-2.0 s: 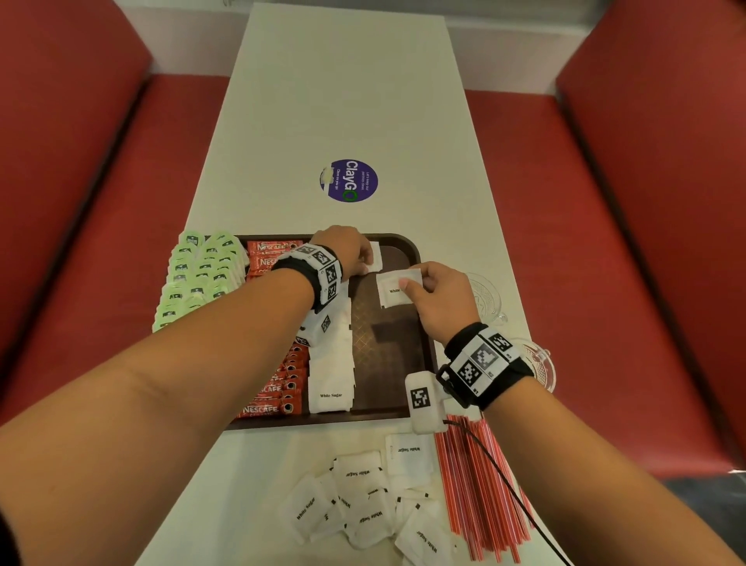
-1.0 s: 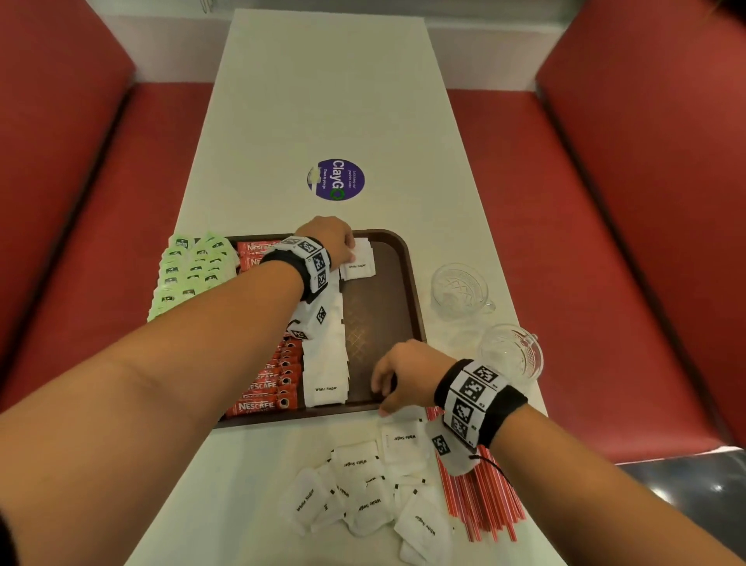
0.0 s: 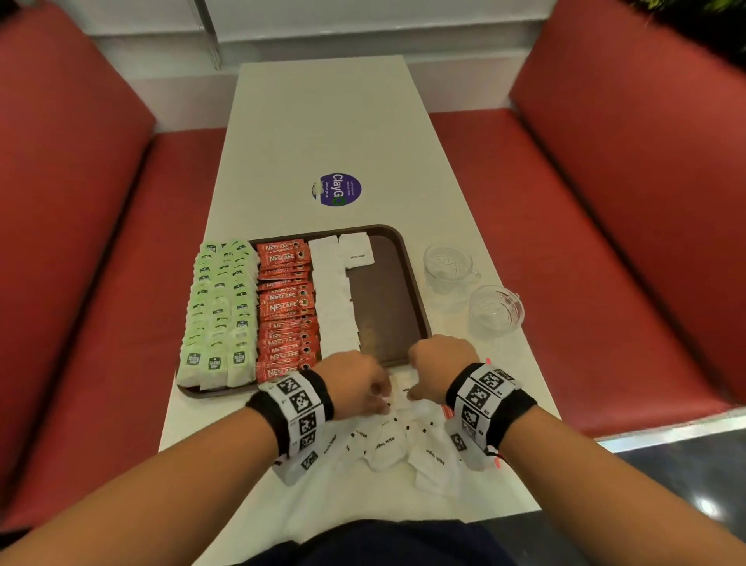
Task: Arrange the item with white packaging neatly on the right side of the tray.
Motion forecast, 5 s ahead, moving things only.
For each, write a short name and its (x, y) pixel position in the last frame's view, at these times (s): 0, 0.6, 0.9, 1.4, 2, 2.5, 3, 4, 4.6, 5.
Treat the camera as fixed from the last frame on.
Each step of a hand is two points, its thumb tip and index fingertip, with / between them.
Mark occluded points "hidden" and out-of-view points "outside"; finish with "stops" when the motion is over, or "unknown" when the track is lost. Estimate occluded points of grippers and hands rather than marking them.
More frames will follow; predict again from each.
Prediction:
white sugar packet: hidden (377, 379) (367, 346) (370, 301) (363, 261) (367, 264) hidden hidden hidden hidden
white sugar packet: (403, 383) (409, 379) (401, 344) (400, 301) (400, 288) (388, 284) (387, 264) (366, 268) (360, 270) (360, 270)
left hand: (391, 405)/(385, 395) (374, 375)/(382, 358) (364, 348)/(368, 344) (369, 300)/(372, 298) (359, 259)/(352, 256) (371, 266)/(378, 254) (388, 256)/(387, 257) (368, 273)/(364, 264) (366, 443)/(376, 408) (365, 427)/(365, 409)
right hand: (405, 392)/(419, 370) (419, 383)/(414, 381) (398, 353)/(398, 342) (382, 305)/(382, 300) (398, 289)/(396, 286) (391, 281)/(386, 277) (393, 262)/(397, 263) (400, 359)/(394, 357) (402, 403)/(401, 375) (405, 403)/(399, 384)

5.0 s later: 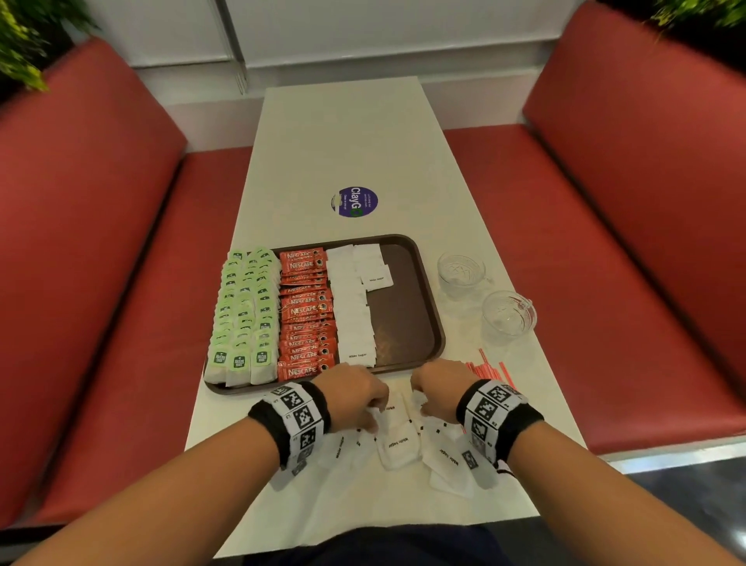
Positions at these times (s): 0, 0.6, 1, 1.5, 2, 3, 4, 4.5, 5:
white sugar packet: hidden (367, 339) (373, 308) (380, 284) (384, 289) hidden hidden hidden hidden
white sugar packet: hidden (401, 340) (405, 314) (419, 308) (402, 303) (384, 294) stops
white sugar packet: hidden hidden (381, 391) (381, 391) (381, 391) (381, 391) hidden hidden (363, 385)
left hand: (380, 425)/(380, 408) (376, 341)/(371, 338) (378, 299)/(378, 302) (380, 277)/(376, 275) (386, 280)/(397, 274) (384, 286)/(379, 281) (384, 397)/(404, 362) (382, 406)/(389, 374) (369, 398)/(362, 380)
right hand: (420, 404)/(414, 386) (377, 349)/(386, 345) (392, 317)/(391, 315) (416, 300)/(414, 309) (409, 299)/(407, 299) (413, 361)/(406, 357) (382, 410)/(417, 398) (397, 417)/(414, 400) (385, 415)/(401, 404)

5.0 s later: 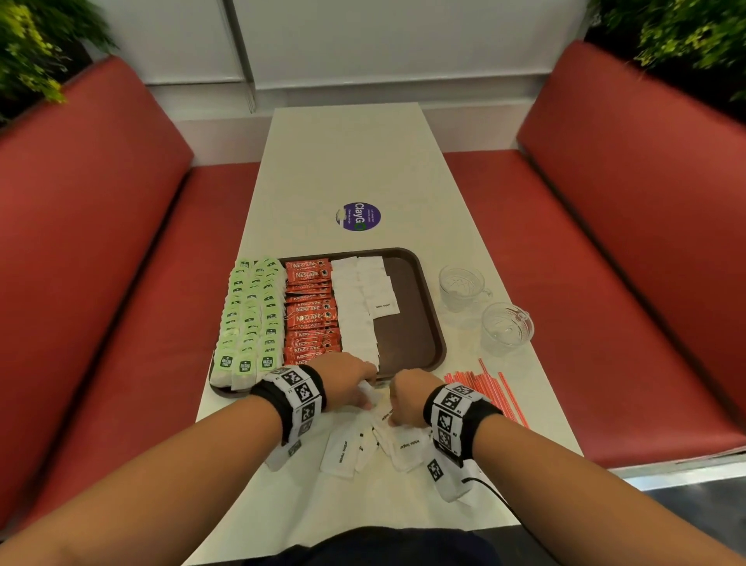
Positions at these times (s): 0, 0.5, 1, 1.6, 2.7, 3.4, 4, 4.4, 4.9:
white sugar packet: (366, 391) (367, 372) (386, 311) (389, 310) hidden hidden hidden hidden hidden
white sugar packet: hidden (387, 403) (405, 362) (412, 343) (389, 316) (393, 320) (383, 317) stops
white sugar packet: (342, 452) (342, 452) (342, 452) (342, 452) (342, 452) (342, 452) (342, 452) (343, 444) (351, 373)
white sugar packet: (409, 447) (409, 447) (409, 447) (409, 447) (409, 447) (409, 447) (409, 447) (391, 435) (391, 376)
left hand: (372, 404)/(365, 386) (365, 372)/(365, 363) (384, 307)/(383, 304) (396, 308)/(399, 295) (381, 308)/(378, 309) (397, 322)/(404, 311) (347, 440)/(348, 415) (340, 458)/(342, 433) (360, 377)/(360, 373)
right hand: (388, 420)/(403, 410) (400, 397)/(412, 401) (410, 350)/(407, 351) (422, 337)/(410, 316) (407, 349)/(409, 322) (417, 373)/(417, 371) (392, 447)/(394, 413) (398, 436)/(396, 424) (384, 385)/(381, 371)

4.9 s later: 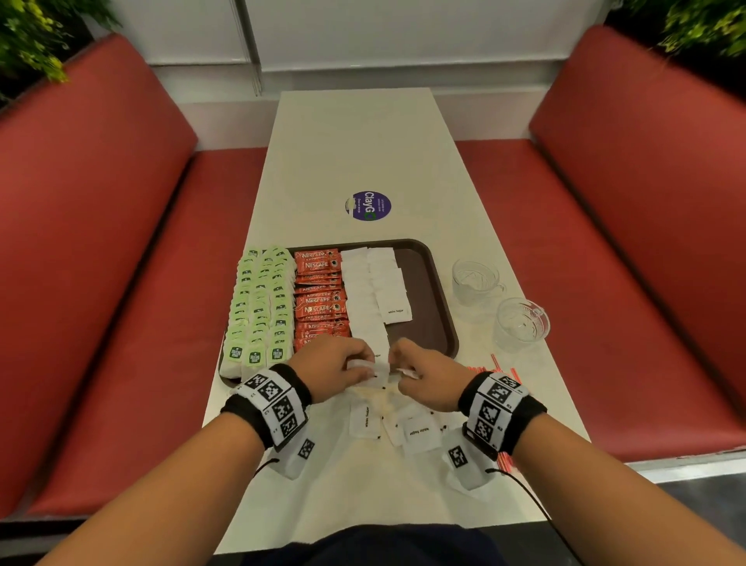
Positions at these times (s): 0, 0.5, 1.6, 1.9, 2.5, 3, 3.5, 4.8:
white sugar packet: (364, 368) (400, 318) hidden hidden hidden hidden hidden hidden
white sugar packet: (404, 372) (433, 323) (411, 299) (402, 322) (406, 322) (402, 325) (402, 325) hidden
white sugar packet: (365, 419) (365, 419) (365, 419) (365, 419) (365, 419) (365, 415) (370, 387) (404, 337)
white sugar packet: (420, 432) (420, 432) (420, 432) (420, 432) (420, 432) (412, 412) (404, 391) (436, 328)
left hand: (373, 372)/(372, 368) (394, 312)/(392, 313) (404, 299)/(400, 297) (400, 323)/(392, 317) (409, 339)/(409, 330) (366, 429)/(378, 392) (367, 390)/(369, 381) (397, 324)/(397, 325)
right hand: (397, 380)/(394, 367) (424, 327)/(423, 316) (422, 307)/(423, 301) (416, 349)/(419, 338) (412, 421)/(411, 393) (401, 424)/(399, 403) (404, 395)/(405, 389) (432, 326)/(439, 330)

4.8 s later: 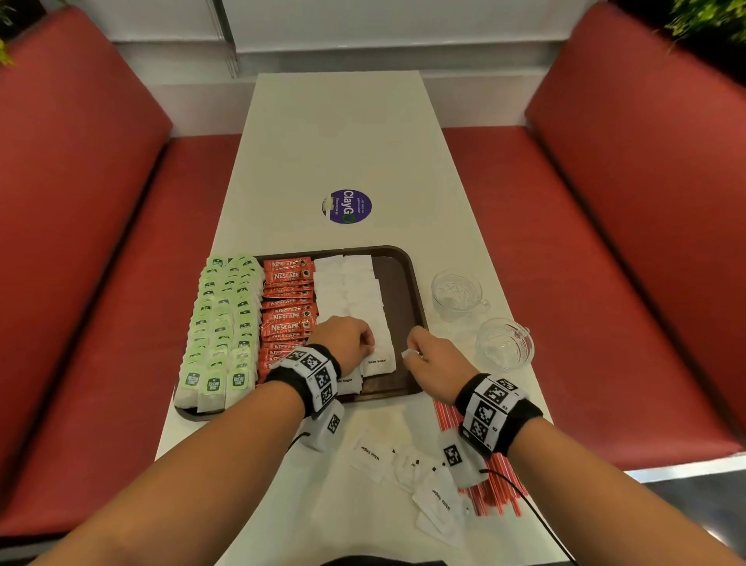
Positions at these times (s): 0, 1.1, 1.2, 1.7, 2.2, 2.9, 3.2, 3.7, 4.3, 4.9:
white sugar packet: (409, 355) (381, 369) (382, 370) (387, 369) (380, 373) hidden hidden hidden hidden hidden
white sugar packet: (372, 456) (372, 456) (372, 456) (372, 456) (374, 458) (375, 384) (384, 374) (385, 368) hidden hidden
white sugar packet: (439, 499) (439, 499) (439, 499) (439, 499) (432, 468) (423, 425) (425, 412) (414, 402) (393, 358) (380, 372)
left hand: (370, 345)/(370, 345) (380, 361)/(370, 359) (381, 361)/(371, 356) (395, 379)/(390, 364) (373, 470)/(387, 435) (370, 386)/(376, 375) (384, 370)/(384, 362) (389, 373)/(388, 363) (398, 356)/(396, 352) (379, 380)/(376, 362)
right hand: (406, 351)/(413, 356) (400, 377)/(404, 368) (401, 395)/(407, 385) (410, 452)/(418, 425) (433, 501)/(433, 459) (422, 432)/(417, 418) (421, 409)/(420, 401) (417, 393)/(416, 386) (402, 360)/(409, 355) (404, 350)/(397, 353)

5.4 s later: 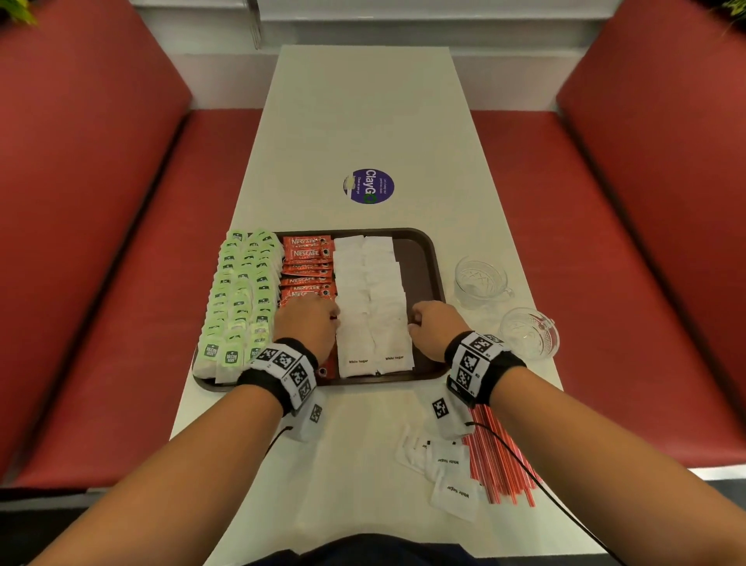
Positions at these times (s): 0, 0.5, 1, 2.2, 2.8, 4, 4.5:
white sugar packet: (413, 448) (413, 448) (413, 448) (417, 418) (393, 372) (360, 352) hidden
white sugar packet: (448, 461) (448, 461) (448, 461) (440, 435) (438, 369) (396, 342) (387, 324)
left hand: (337, 313)/(338, 309) (328, 312)/(329, 311) (340, 297)/(337, 294) (421, 424)/(426, 414) (396, 370)/(408, 337) (362, 356)/(360, 344) (393, 344)/(378, 333)
right hand: (413, 323)/(415, 325) (397, 312)/(412, 321) (393, 308)/(412, 302) (447, 430)/(445, 423) (418, 374)/(422, 370) (390, 357)/(390, 328) (395, 319)/(387, 312)

